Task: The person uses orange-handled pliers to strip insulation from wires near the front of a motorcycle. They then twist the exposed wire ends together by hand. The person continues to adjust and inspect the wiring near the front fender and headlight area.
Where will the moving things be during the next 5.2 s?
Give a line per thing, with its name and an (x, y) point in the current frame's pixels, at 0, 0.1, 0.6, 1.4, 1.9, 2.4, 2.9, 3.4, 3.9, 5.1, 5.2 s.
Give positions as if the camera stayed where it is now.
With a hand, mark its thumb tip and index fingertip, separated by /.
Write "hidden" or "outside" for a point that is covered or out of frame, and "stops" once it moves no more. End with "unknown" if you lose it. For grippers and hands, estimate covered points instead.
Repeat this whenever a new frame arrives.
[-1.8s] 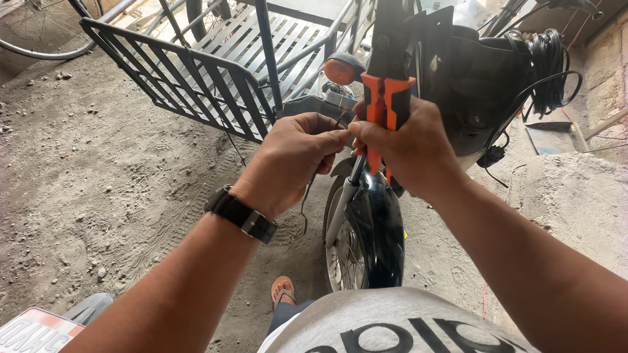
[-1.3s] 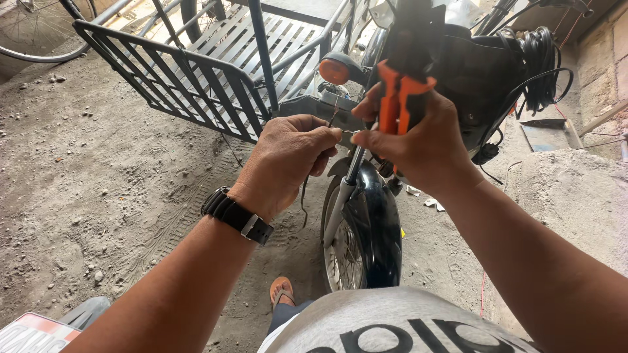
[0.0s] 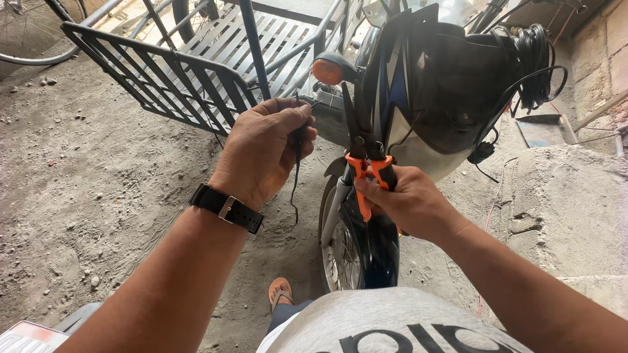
orange-handled pliers: (368, 162) (367, 160) (349, 169) (354, 157) (358, 157) (365, 143) (370, 142) (362, 139) (363, 148) (365, 154) (367, 157)
small black connector with thin wires: (298, 137) (299, 135) (297, 135) (298, 145) (297, 148) (306, 148) (312, 145) (300, 134) (303, 141) (310, 143) (307, 139)
left hand: (305, 106)/(307, 106) (303, 105)/(308, 106) (301, 104)/(305, 108) (306, 105)/(310, 110) (310, 115)/(310, 114) (315, 104)/(320, 111) (316, 105)/(315, 116) (324, 96)/(311, 95) (327, 95)/(328, 95) (323, 97)/(326, 98) (312, 97)/(319, 97)
right hand: (362, 186)/(372, 203) (358, 180)/(354, 182) (347, 189)/(353, 188) (351, 180)/(354, 158) (353, 179)/(362, 155) (371, 169)/(378, 126) (380, 169)/(382, 119) (365, 166)/(359, 120) (350, 162)/(353, 148) (352, 174)/(350, 158) (350, 175)/(350, 174)

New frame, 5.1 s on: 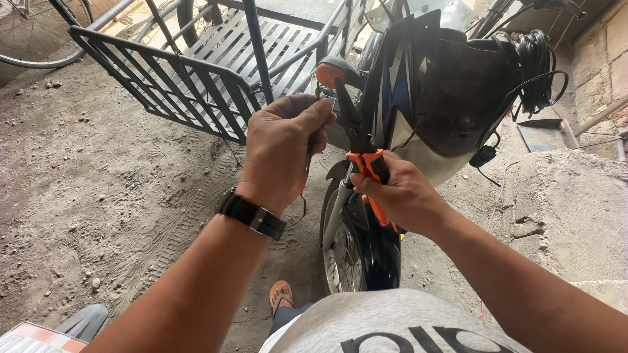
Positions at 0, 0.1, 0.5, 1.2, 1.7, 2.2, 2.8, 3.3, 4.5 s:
orange-handled pliers: (365, 157) (367, 159) (370, 152) (362, 159) (347, 169) (344, 166) (360, 130) (366, 89) (362, 74)
small black connector with thin wires: (311, 145) (308, 141) (298, 132) (287, 129) (283, 134) (283, 146) (290, 151) (307, 154) (288, 116)
left hand: (324, 100)/(327, 101) (313, 100)/(320, 100) (304, 101)/(310, 107) (299, 103)/(298, 111) (294, 110)/(292, 117) (301, 116)/(302, 124) (299, 113)/(309, 117) (322, 135)/(330, 132) (266, 92)/(275, 88)
right hand: (353, 176)/(350, 160) (351, 177)/(351, 176) (356, 168)/(363, 162) (356, 178)/(358, 184) (346, 191)/(348, 185) (341, 187)/(351, 187) (346, 151)/(340, 143) (332, 128)/(335, 119) (328, 121)/(326, 80)

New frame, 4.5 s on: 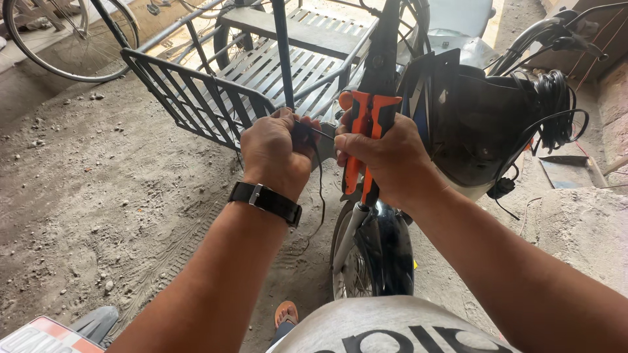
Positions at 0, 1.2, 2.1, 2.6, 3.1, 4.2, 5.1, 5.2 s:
orange-handled pliers: (374, 101) (371, 148) (351, 147) (355, 137) (363, 128) (346, 162) (350, 165) (352, 164)
small black connector with thin wires: (304, 134) (322, 166) (333, 160) (327, 151) (298, 151) (295, 149) (291, 123) (292, 124)
left hand: (287, 112)/(295, 109) (336, 126)/(339, 132) (358, 176)/(349, 138) (347, 165)/(343, 133) (305, 108)/(309, 111) (313, 112)/(310, 110) (307, 121)/(312, 123) (309, 122)/(315, 126)
right hand: (340, 141)/(341, 105) (364, 162)/(355, 168) (346, 199)/(333, 198) (374, 190)/(327, 164) (372, 200)/(337, 133) (358, 220)/(350, 182) (371, 212)/(353, 150) (375, 211)/(357, 148)

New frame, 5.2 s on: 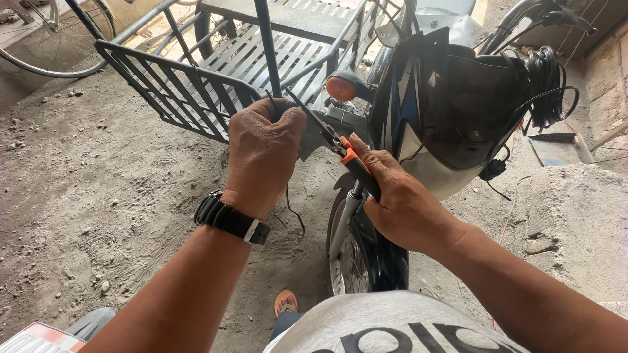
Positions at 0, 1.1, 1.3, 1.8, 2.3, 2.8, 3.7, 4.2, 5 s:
small black connector with thin wires: (282, 114) (289, 112) (289, 110) (288, 110) (287, 130) (284, 116) (289, 142) (286, 141) (288, 133)
left hand: (300, 111)/(306, 114) (312, 110)/(312, 116) (311, 108)/(312, 114) (307, 106)/(311, 111) (306, 109)/(311, 116) (302, 111)/(307, 115) (302, 111)/(304, 117) (302, 115)/(303, 114) (303, 109)/(310, 118)
right hand: (373, 200)/(352, 135) (360, 198)/(351, 190) (371, 194)/(355, 150) (364, 187)/(358, 141) (366, 188)/(357, 139) (368, 190)/(357, 144) (364, 187)/(361, 146) (363, 187)/(359, 140) (366, 189)/(365, 145)

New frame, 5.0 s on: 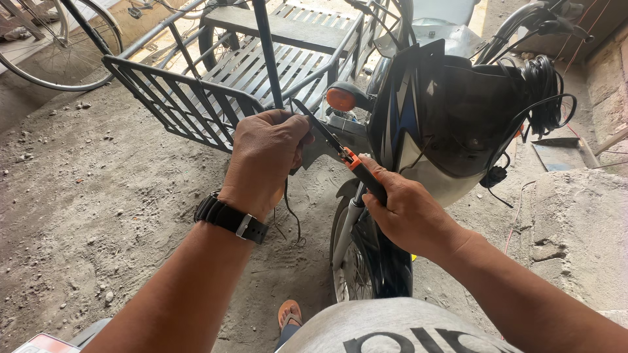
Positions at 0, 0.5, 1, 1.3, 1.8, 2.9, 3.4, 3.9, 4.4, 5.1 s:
small black connector with thin wires: (290, 142) (288, 127) (285, 124) (288, 126) (294, 146) (294, 145) (297, 148) (293, 130) (293, 128) (301, 138)
left hand: (305, 119)/(312, 128) (308, 126)/(306, 124) (305, 128)/(305, 126) (304, 127)/(309, 131) (307, 122)/(313, 129) (308, 122)/(316, 127) (309, 121)/(315, 132) (313, 129)/(313, 123) (315, 128)/(316, 123) (311, 115)/(320, 117)
right hand: (368, 197)/(366, 153) (369, 203)/(360, 154) (372, 203)/(363, 158) (365, 199)/(359, 153) (370, 199)/(365, 157) (373, 208)/(360, 157) (371, 202)/(362, 153) (376, 206)/(364, 152) (374, 202)/(367, 156) (378, 194)/(375, 145)

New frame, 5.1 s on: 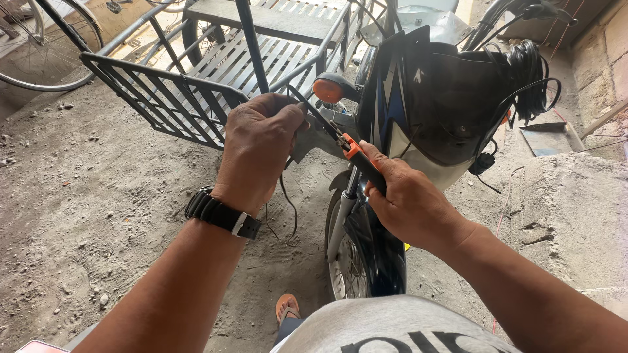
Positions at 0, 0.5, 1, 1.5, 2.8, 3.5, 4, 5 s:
orange-handled pliers: (350, 148) (345, 151) (365, 105) (348, 145) (343, 163) (337, 167) (348, 151) (339, 170)
small black connector with thin wires: (289, 132) (278, 125) (291, 141) (273, 110) (280, 107) (272, 112) (285, 117) (272, 127)
left hand: (298, 109)/(307, 111) (317, 105)/(291, 119) (302, 101)/(309, 104) (287, 96)/(294, 102) (298, 111)/(297, 114) (311, 122)/(283, 129) (279, 104)/(293, 109) (276, 101)/(276, 109)
right hand: (369, 186)/(365, 137) (364, 199)/(349, 163) (358, 157)/(353, 137) (357, 202)/(346, 193) (356, 206)/(348, 185) (353, 207)/(352, 200) (359, 198)/(344, 186) (356, 218)/(344, 208)

